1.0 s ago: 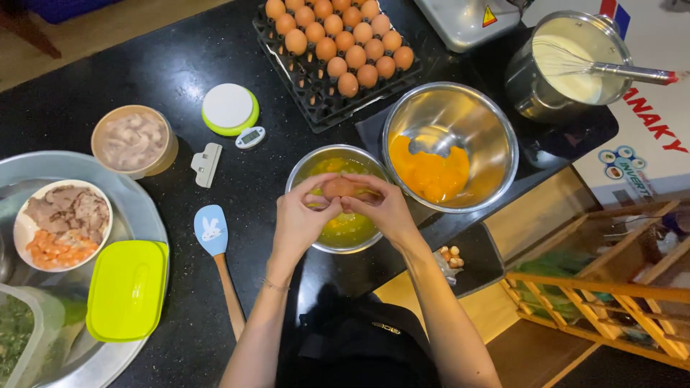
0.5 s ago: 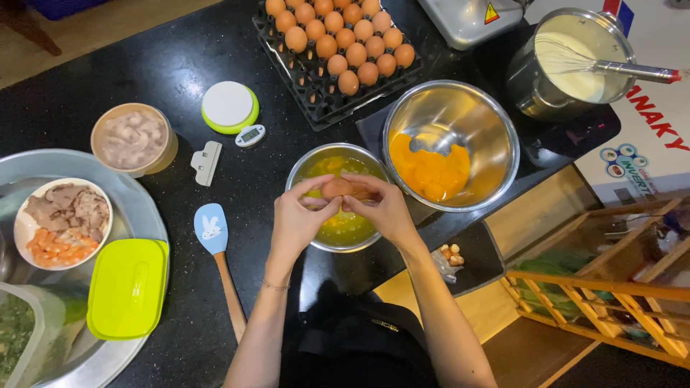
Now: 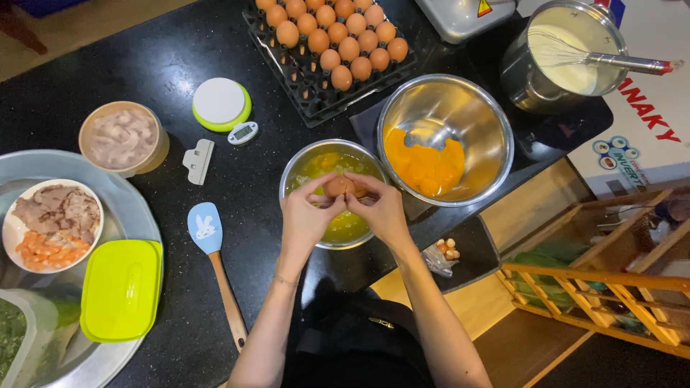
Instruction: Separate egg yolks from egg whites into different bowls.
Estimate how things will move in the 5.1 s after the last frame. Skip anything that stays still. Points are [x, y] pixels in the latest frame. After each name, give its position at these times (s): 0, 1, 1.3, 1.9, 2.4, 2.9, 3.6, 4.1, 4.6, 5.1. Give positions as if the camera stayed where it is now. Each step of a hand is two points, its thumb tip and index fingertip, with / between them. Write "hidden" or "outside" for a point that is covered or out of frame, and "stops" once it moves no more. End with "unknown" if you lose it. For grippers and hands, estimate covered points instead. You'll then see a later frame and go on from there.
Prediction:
brown eggshell half: [345, 186] [365, 171] [368, 168] [358, 171] [371, 177] [345, 170] [346, 173] [349, 169] [354, 170] [347, 171]
brown eggshell half: hidden [323, 174] [318, 178] [336, 179] [325, 177] [325, 177] [295, 190] [318, 180] stops
left hand: [343, 198]/[334, 173] [325, 184]/[317, 162] [326, 191]/[315, 160] [342, 195]/[329, 163] [332, 197]/[316, 161] [330, 197]/[313, 165] [307, 208]/[296, 172] [330, 199]/[316, 165] [332, 198]/[310, 166] [328, 204]/[309, 171]
right hand: [347, 198]/[346, 173] [374, 182]/[372, 159] [379, 179]/[376, 155] [360, 189]/[361, 155] [369, 192]/[369, 163] [352, 184]/[351, 156] [355, 186]/[353, 158] [357, 180]/[357, 152] [351, 188]/[353, 155] [357, 186]/[357, 154]

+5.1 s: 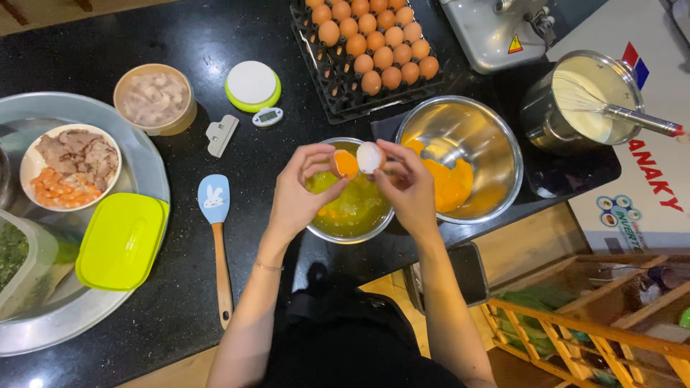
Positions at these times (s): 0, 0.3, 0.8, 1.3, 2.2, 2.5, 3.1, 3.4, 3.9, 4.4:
brown eggshell half: [370, 157] [364, 164] [370, 160] [365, 164] [384, 164] [384, 183] [384, 172] [383, 166] [383, 164] [390, 163]
brown eggshell half: [344, 164] [344, 164] [331, 163] [324, 165] [353, 164] [358, 171] [369, 178] [351, 175] [348, 187] [334, 176]
left hand: [347, 184]/[335, 149] [350, 183]/[343, 150] [337, 183]/[330, 151] [330, 184]/[322, 150] [362, 183]/[343, 156] [367, 189]/[345, 161] [380, 193]/[366, 164] [365, 193]/[352, 160] [354, 204]/[352, 174] [341, 193]/[334, 162]
right hand: [377, 174]/[382, 143] [370, 177]/[372, 150] [377, 171]/[379, 148] [374, 175]/[377, 152] [382, 180]/[388, 149] [387, 192]/[385, 168] [396, 182]/[387, 158] [396, 173]/[387, 152] [398, 170]/[389, 149] [403, 170]/[397, 152]

